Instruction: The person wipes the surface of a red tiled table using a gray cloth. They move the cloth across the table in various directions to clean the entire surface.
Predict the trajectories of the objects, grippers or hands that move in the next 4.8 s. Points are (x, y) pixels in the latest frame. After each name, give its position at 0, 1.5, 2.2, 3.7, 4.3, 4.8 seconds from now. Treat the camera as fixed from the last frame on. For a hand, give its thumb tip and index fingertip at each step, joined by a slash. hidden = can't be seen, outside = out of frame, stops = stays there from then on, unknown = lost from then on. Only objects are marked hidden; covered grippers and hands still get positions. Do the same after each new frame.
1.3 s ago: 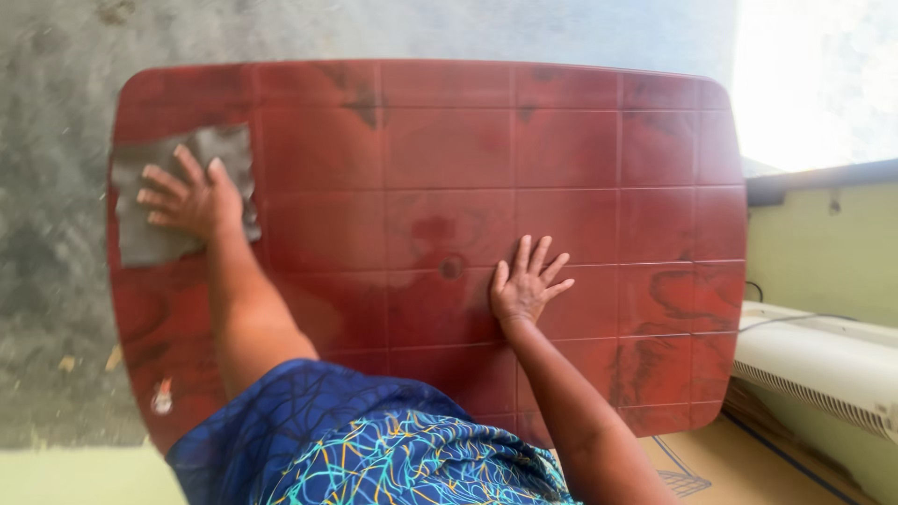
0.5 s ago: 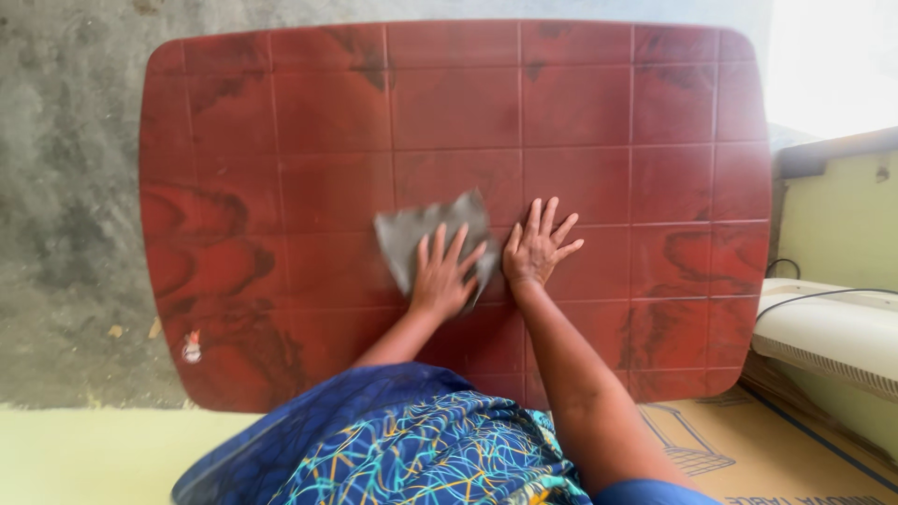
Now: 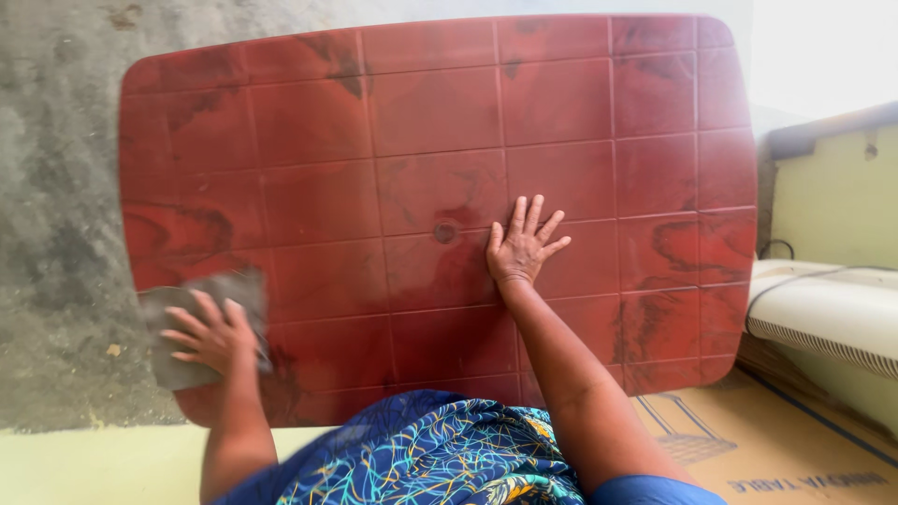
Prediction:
gray cloth: (205, 328) (424, 338) (712, 328) (680, 82) (716, 319) (549, 358)
left hand: (231, 300)/(193, 290) (351, 333)/(321, 313) (399, 240)/(354, 226) (398, 245)/(357, 229) (400, 243)/(355, 228) (368, 335)/(351, 304)
right hand: (496, 224)/(524, 198) (387, 361)/(385, 320) (706, 295)/(748, 297) (671, 45)/(694, 42) (726, 283)/(761, 289) (508, 347)/(544, 325)

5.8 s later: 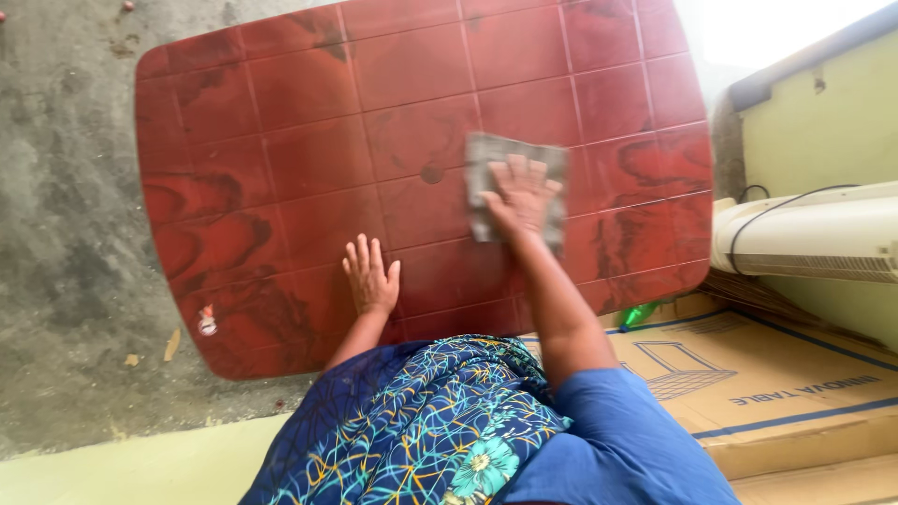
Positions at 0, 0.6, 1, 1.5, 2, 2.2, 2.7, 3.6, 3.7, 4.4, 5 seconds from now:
gray cloth: (516, 194) (689, 204) (644, 10) (354, 27) (331, 190) (415, 43) (671, 71) (450, 174) (363, 182) (355, 336) (550, 215)
left hand: (396, 262)/(371, 239) (447, 237)/(417, 203) (449, 240)/(418, 207) (451, 241)/(419, 210) (446, 247)/(417, 219) (448, 239)/(419, 207) (448, 239)/(418, 207) (262, 362)/(225, 349) (233, 374)/(196, 368) (276, 339)/(228, 338) (288, 349)/(222, 353)
right hand: (486, 199)/(497, 166) (699, 172)/(719, 183) outside (316, 40)/(319, 7) (337, 222)/(303, 207) (395, 75)/(384, 38) (658, 41)/(687, 26) (407, 181)/(424, 150) (331, 202)/(337, 166) (351, 383)/(330, 356) (509, 202)/(537, 173)

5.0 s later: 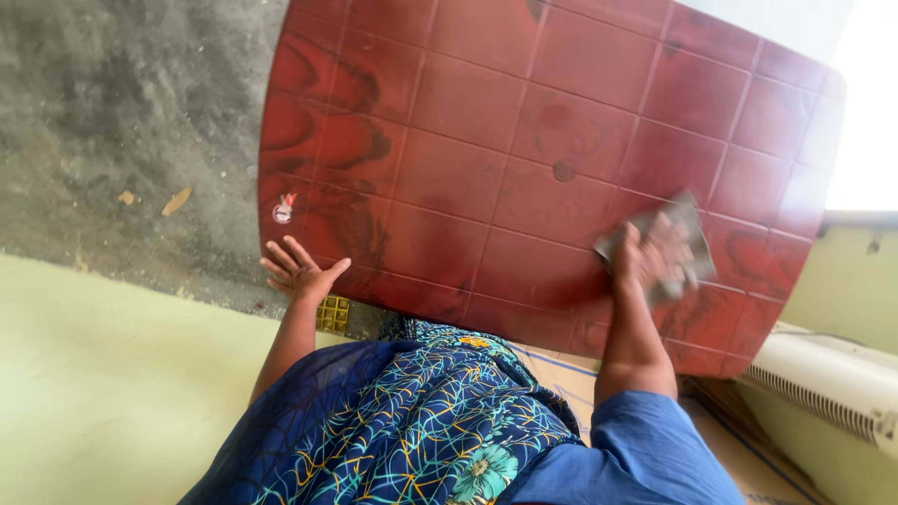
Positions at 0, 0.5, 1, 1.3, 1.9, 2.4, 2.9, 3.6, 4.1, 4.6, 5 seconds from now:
gray cloth: (657, 251) (411, 197) (354, 259) (325, 244) (345, 18) outside (305, 75) (324, 227) (408, 37) outside outside
left hand: (349, 261)/(283, 236) (332, 254)/(287, 239) (374, 257)/(342, 241) (368, 234)/(330, 220) (385, 54)/(372, 2) outside (311, 78)/(280, 56) (361, 248)/(343, 207) (430, 83)/(438, 38) outside outside
right hand: (623, 222)/(664, 209) (374, 228)/(376, 187) (402, 176)/(410, 139) (431, 150)/(448, 114) (426, 146)/(447, 109) (429, 151)/(450, 116) (424, 144)/(445, 108) stops

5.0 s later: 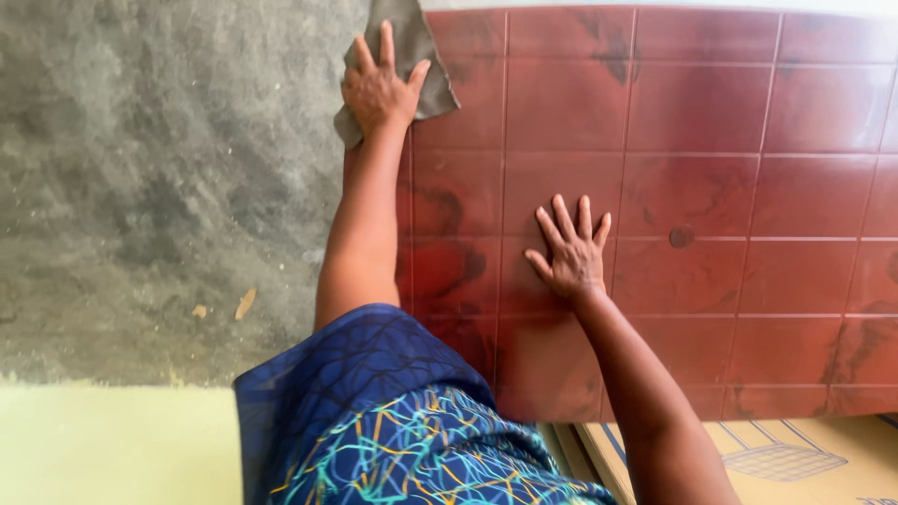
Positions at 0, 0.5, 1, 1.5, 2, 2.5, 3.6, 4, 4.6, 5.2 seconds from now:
gray cloth: (396, 73) (397, 303) (441, 408) (607, 403) (723, 316) (395, 303) (768, 400) (564, 382) (365, 268) (377, 134)
left hand: (427, 65)/(386, 29) (428, 302)/(389, 280) (395, 413)/(366, 401) (441, 331)/(403, 305) (442, 334)/(404, 306) (441, 345)/(404, 310) (442, 340)/(405, 310) (439, 350)/(406, 315) (205, 342)/(178, 312) (154, 272)/(142, 252)
right hand: (527, 252)/(543, 210) (528, 257)/(547, 214) (423, 436)/(400, 406) (591, 437)/(582, 395) (712, 284)/(775, 282) (356, 327)/(347, 287) (780, 358)/(827, 363) (533, 357)/(570, 335) (335, 265)/(342, 216) (339, 131)/(355, 72)

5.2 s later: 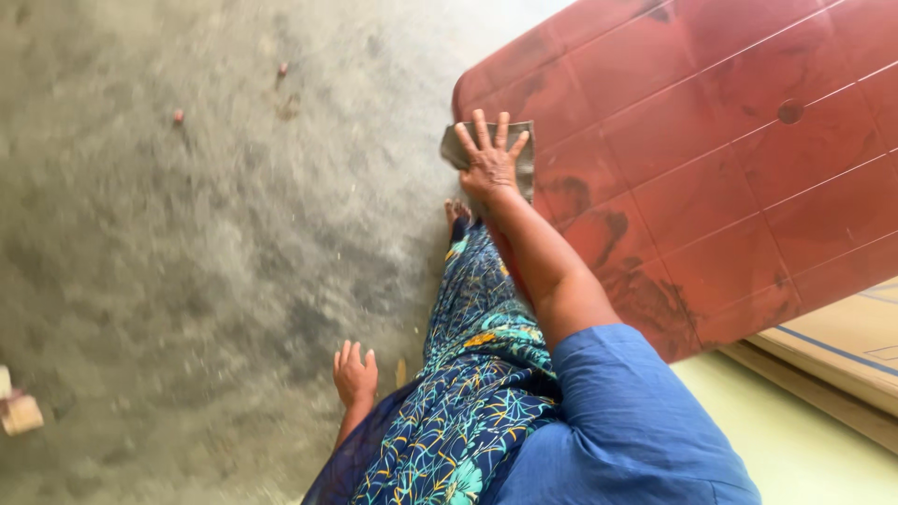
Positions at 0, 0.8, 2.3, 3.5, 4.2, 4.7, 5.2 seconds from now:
gray cloth: (491, 160) (710, 169) (566, 38) (783, 133) (582, 81) outside outside
left hand: (372, 344)/(357, 333) (493, 136)/(514, 91) outside outside outside outside outside
right hand: (462, 173)/(459, 123) (702, 135)/(751, 125) (552, 10)/outside (827, 118)/(830, 155) (616, 115)/(583, 143) outside/(842, 1) outside/(694, 53)

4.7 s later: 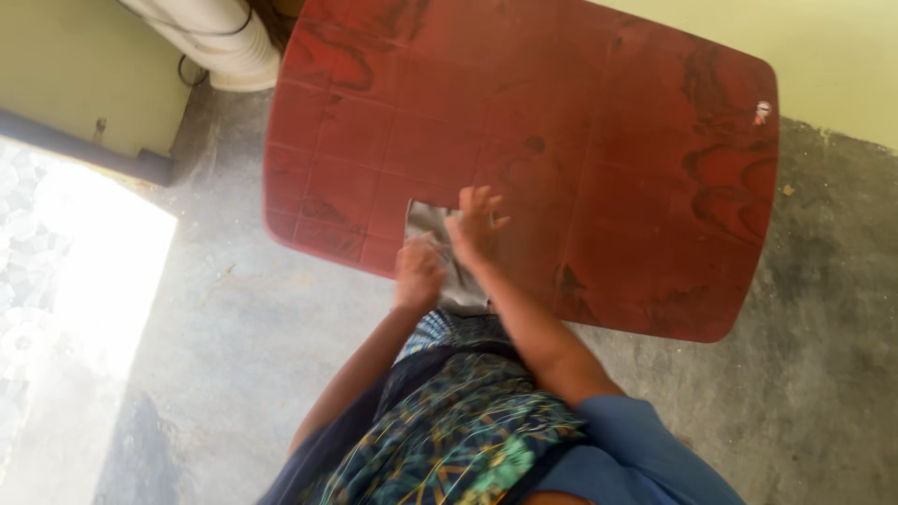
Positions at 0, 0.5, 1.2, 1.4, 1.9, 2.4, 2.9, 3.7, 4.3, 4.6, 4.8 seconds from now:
gray cloth: (448, 257) (375, 222) (407, 235) (515, 259) (347, 207) (304, 226) (516, 296) (576, 254) (527, 268) (690, 304) (714, 287)
left hand: (437, 267)/(429, 238) (422, 240)/(414, 208) (470, 250)/(455, 224) (552, 311)/(560, 280) (401, 226)/(391, 198) (290, 208)/(268, 235) (464, 255)/(450, 277) (420, 214)/(391, 197) (410, 221)/(384, 199) stops
right hand: (450, 217)/(479, 186) (520, 276)/(556, 230) (524, 272)/(554, 232) (555, 262)/(575, 233) (569, 286)/(596, 242) (569, 288)/(596, 246) (579, 276)/(598, 245) (550, 253)/(575, 223) (497, 289)/(508, 260) (665, 291)/(698, 281) (711, 258)/(746, 267)

